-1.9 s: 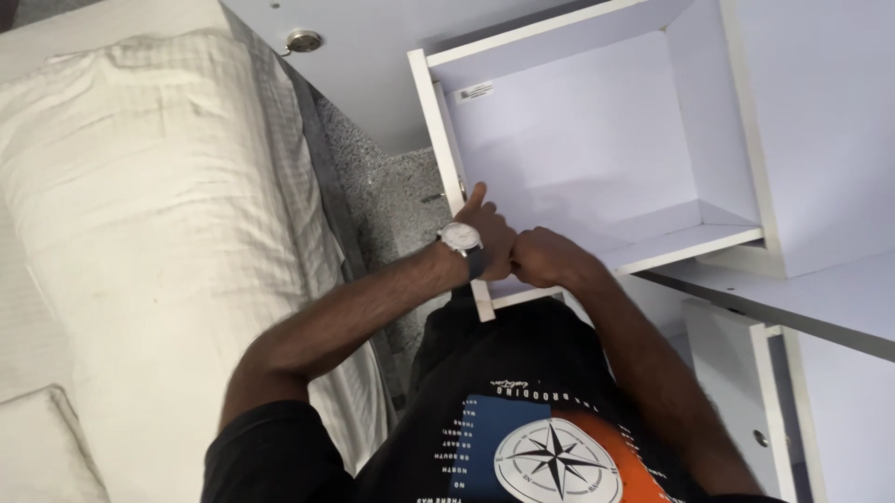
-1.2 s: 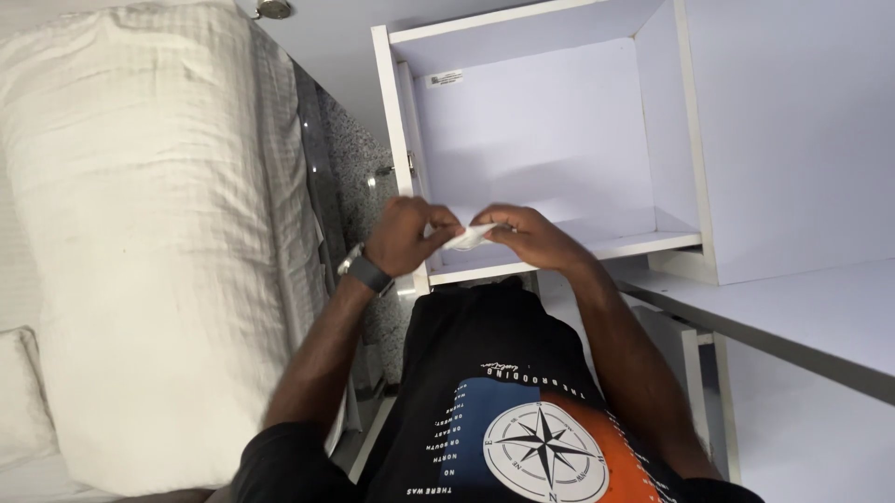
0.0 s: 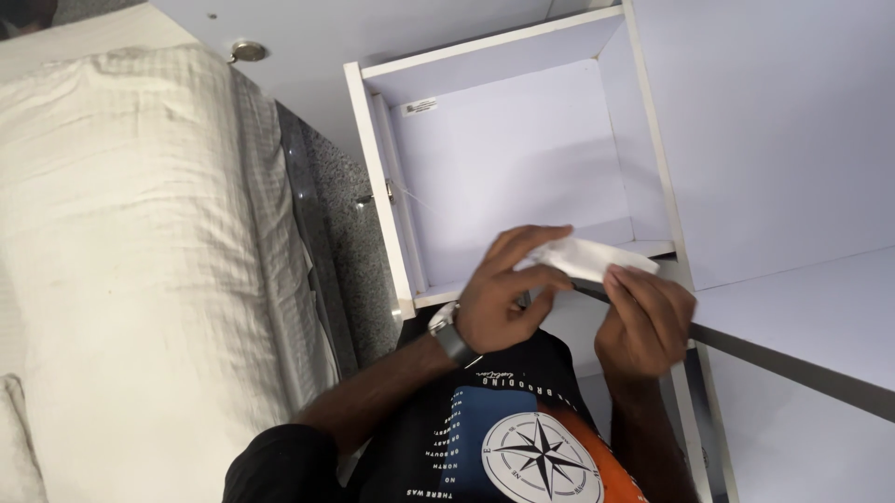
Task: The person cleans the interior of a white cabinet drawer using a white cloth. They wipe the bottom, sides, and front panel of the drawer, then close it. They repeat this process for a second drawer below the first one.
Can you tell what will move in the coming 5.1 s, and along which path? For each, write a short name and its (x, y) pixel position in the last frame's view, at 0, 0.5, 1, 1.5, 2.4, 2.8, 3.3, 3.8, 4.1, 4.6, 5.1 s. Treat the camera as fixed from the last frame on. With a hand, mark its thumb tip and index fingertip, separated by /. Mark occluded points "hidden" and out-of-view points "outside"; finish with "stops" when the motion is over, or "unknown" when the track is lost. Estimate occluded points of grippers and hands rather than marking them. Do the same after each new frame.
white cloth: (594, 258) (614, 188) (475, 189) (401, 197) (413, 299) (61, 423) outside (255, 199) (393, 52) outside outside
white drawer with lock: (510, 168) (510, 168) (510, 168) (510, 168) (510, 168) (510, 168) (510, 168) (610, 88) (595, 76) (604, 15) outside
left hand: (553, 293)/(564, 284) (493, 207)/(462, 170) (456, 174)/(428, 135) (413, 176)/(414, 155) (422, 301)/(433, 293) (332, 252)/(346, 246) (132, 466)/(78, 411) (254, 215)/(245, 204) (407, 88)/(410, 65) (447, 68)/(457, 49) outside
right hand: (618, 280)/(604, 276) (625, 216)/(639, 199) (504, 193)/(502, 174) (411, 195)/(409, 169) (472, 287)/(459, 275) (429, 257)/(430, 260) (270, 379)/(250, 307) (487, 228)/(490, 219) (486, 194)/(505, 151) (492, 165)/(501, 147) (602, 68)/(605, 57)

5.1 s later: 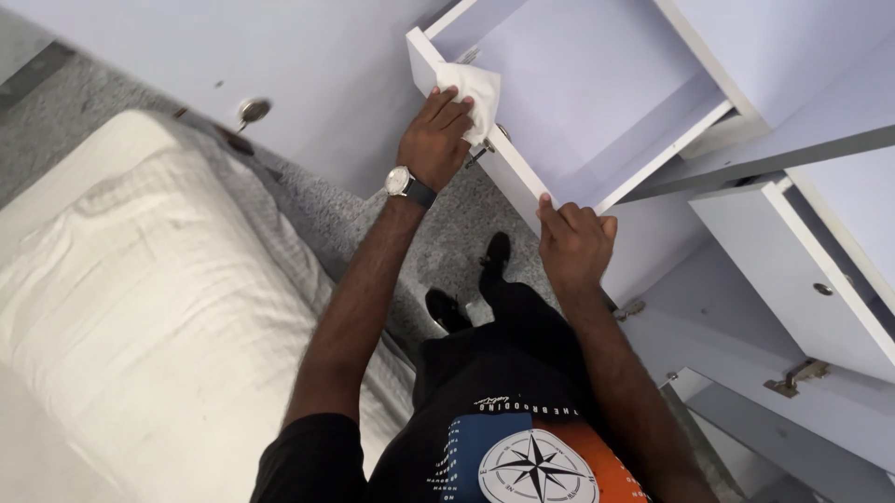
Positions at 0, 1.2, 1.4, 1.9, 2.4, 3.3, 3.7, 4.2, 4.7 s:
white cloth: (473, 98) outside outside outside stops
white drawer with lock: (571, 87) (630, 2) (633, 51) (652, 37) (615, 36) outside stops
bunch of black-headed keys: (474, 156) (474, 156) (474, 156) (474, 156) (474, 156) (474, 156) (554, 84) stops
left hand: (463, 138)/(470, 122) outside outside (521, 18)/(537, 8) (536, 31)/(532, 6) (568, 54)/(569, 52) (577, 56)/(573, 51) (591, 59)/(582, 36) (594, 57)/(578, 57)
right hand: (542, 209)/(541, 201) (581, 123)/(582, 116) (592, 142)/(593, 130) (598, 144)/(601, 136) (585, 101)/(593, 116) (591, 58)/(588, 62) (592, 45)/(576, 50) (590, 60)/(580, 54) (591, 57)/(566, 45)

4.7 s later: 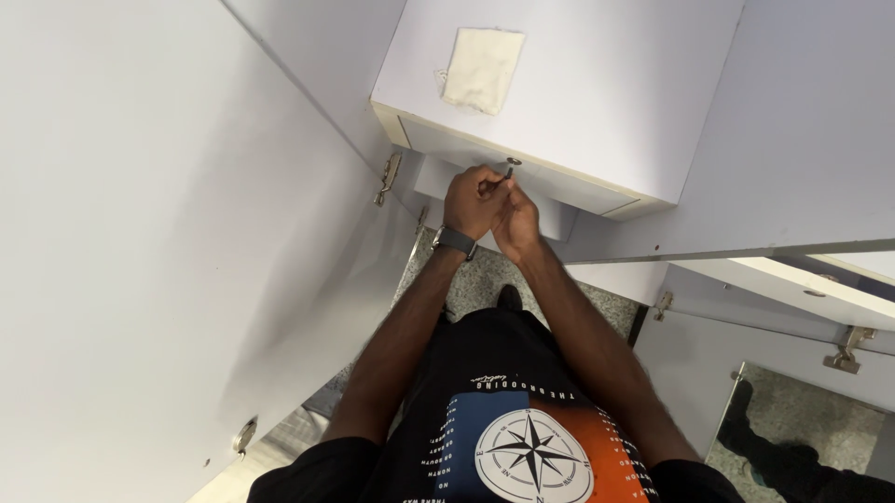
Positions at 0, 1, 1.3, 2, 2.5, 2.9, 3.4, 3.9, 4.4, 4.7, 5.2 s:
white cloth: (482, 70) (482, 70) (482, 70) (482, 70) (482, 70) (482, 70) (509, 107) (507, 253) (554, 365) (588, 394) (788, 276)
bunch of black-headed keys: (505, 175) (459, 212) (449, 212) (456, 207) (449, 200) (432, 88) (329, 51) stops
left hand: (513, 182)/(502, 187) (469, 206)/(463, 214) (451, 201)/(452, 210) (447, 199)/(437, 195) (454, 214)/(456, 210) (434, 107)/(429, 107) (422, 119)/(400, 83) (492, 250)/(495, 238) (534, 350)/(537, 334) (566, 353)/(565, 343) (670, 259)/(669, 244)
right hand: (513, 177)/(488, 179) (467, 222)/(463, 227) (471, 212)/(477, 191) (466, 209)/(472, 207) (454, 206)/(456, 200) (491, 117)/(498, 89) (488, 150)/(503, 129) (487, 296)/(496, 273) (551, 370)/(551, 363) (594, 373)/(575, 376) (729, 271)/(743, 255)

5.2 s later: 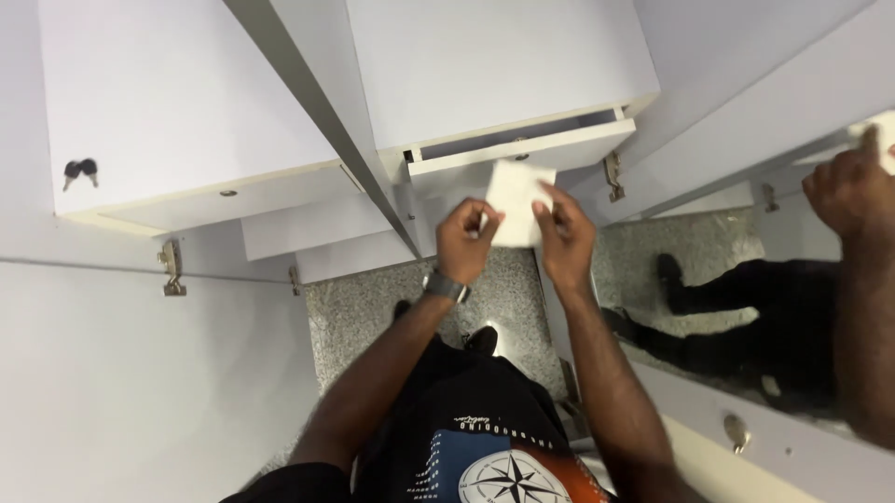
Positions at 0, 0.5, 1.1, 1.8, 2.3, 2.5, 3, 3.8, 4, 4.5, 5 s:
white cloth: (517, 203) (491, 71) (432, 76) (386, 52) (508, 8) (554, 18) (519, 99) (405, 113) (397, 118) (419, 127) (418, 126)
left hand: (497, 216)/(487, 203) (488, 125)/(478, 94) (439, 140)/(424, 102) (440, 137)/(399, 98) (524, 99)/(498, 44) (548, 102)/(534, 51) (503, 136)/(496, 120) (394, 161)/(388, 121) (385, 156)/(377, 114) (395, 126)/(391, 112) (405, 138)/(397, 113)
right hand: (537, 207)/(545, 186) (497, 98)/(486, 79) (441, 121)/(438, 91) (403, 99)/(386, 65) (503, 53)/(501, 12) (543, 49)/(552, 17) (507, 142)/(539, 110) (417, 152)/(425, 126) (422, 144)/(425, 119) (432, 135)/(436, 106) (430, 158)/(421, 122)

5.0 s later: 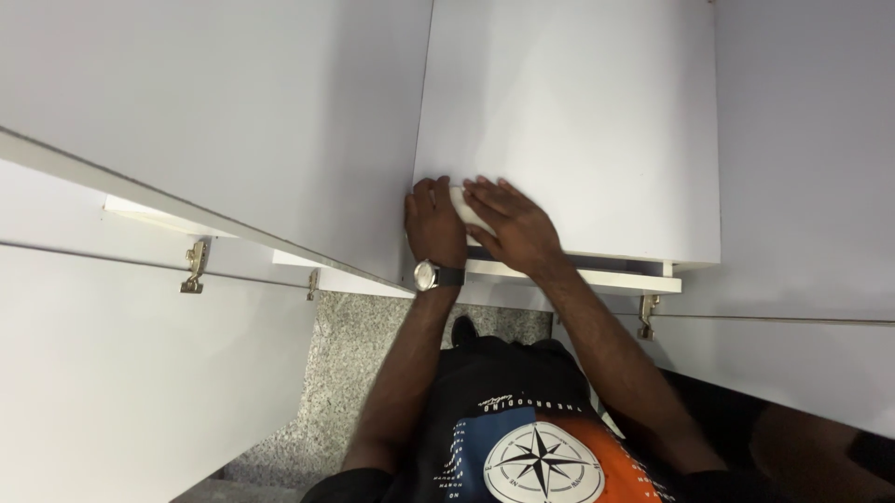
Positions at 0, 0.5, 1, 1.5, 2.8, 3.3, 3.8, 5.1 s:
white cloth: (464, 207) (489, 216) (627, 220) (717, 215) (642, 182) (611, 189) (700, 214) (607, 175)
white drawer with lock: (566, 274) (566, 274) (566, 274) (566, 274) (566, 274) (566, 274) (566, 274) (655, 248)
left hand: (446, 201)/(443, 178) (480, 236)/(480, 208) (573, 239)/(589, 228) (632, 232)/(659, 224) (596, 225)/(599, 207) (557, 227)/(565, 218) (629, 238)/(641, 237) (566, 257)/(566, 241)
right hand: (468, 227)/(465, 191) (495, 231)/(484, 209) (613, 239)/(606, 216) (673, 235)/(683, 219) (616, 209)/(629, 186) (578, 233)/(585, 208) (668, 246)/(673, 227) (624, 247)/(633, 242)

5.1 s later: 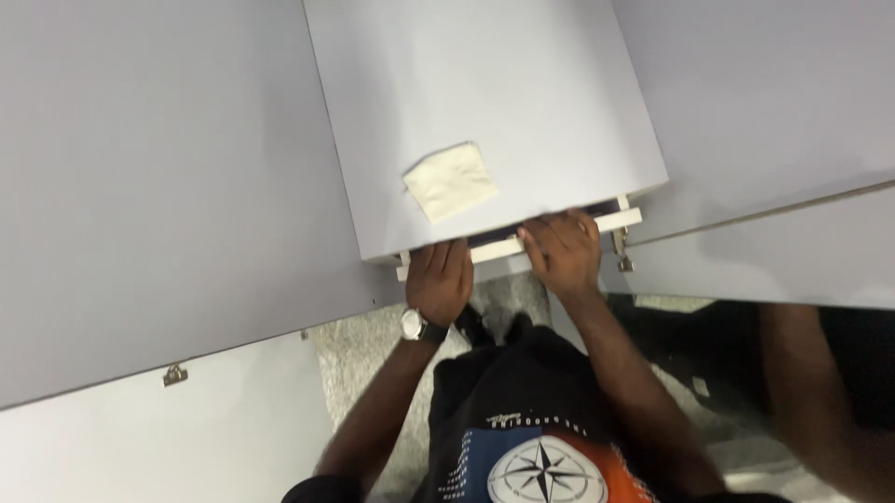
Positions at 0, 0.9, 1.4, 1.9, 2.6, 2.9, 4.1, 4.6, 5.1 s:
white cloth: (450, 180) (450, 180) (450, 180) (450, 180) (450, 180) (450, 180) (390, 165) (397, 181) (379, 190)
white drawer with lock: (506, 245) (540, 267) (543, 273) (556, 314) (462, 343) (459, 361) stops
left hand: (466, 253)/(461, 238) (493, 262)/(479, 276) (508, 312)/(496, 324) (545, 388)/(524, 389) (481, 419)/(458, 416) (439, 347)/(433, 326) (442, 212)/(401, 176) (416, 195)/(387, 184) (400, 196)/(396, 200)
right hand: (520, 232)/(528, 226) (541, 248)/(551, 261) (565, 291)/(570, 302) (594, 357)/(601, 377) (517, 378)/(535, 390) (465, 377)/(474, 357) (405, 181)/(396, 162) (410, 188)/(400, 171) (393, 202)/(386, 186)

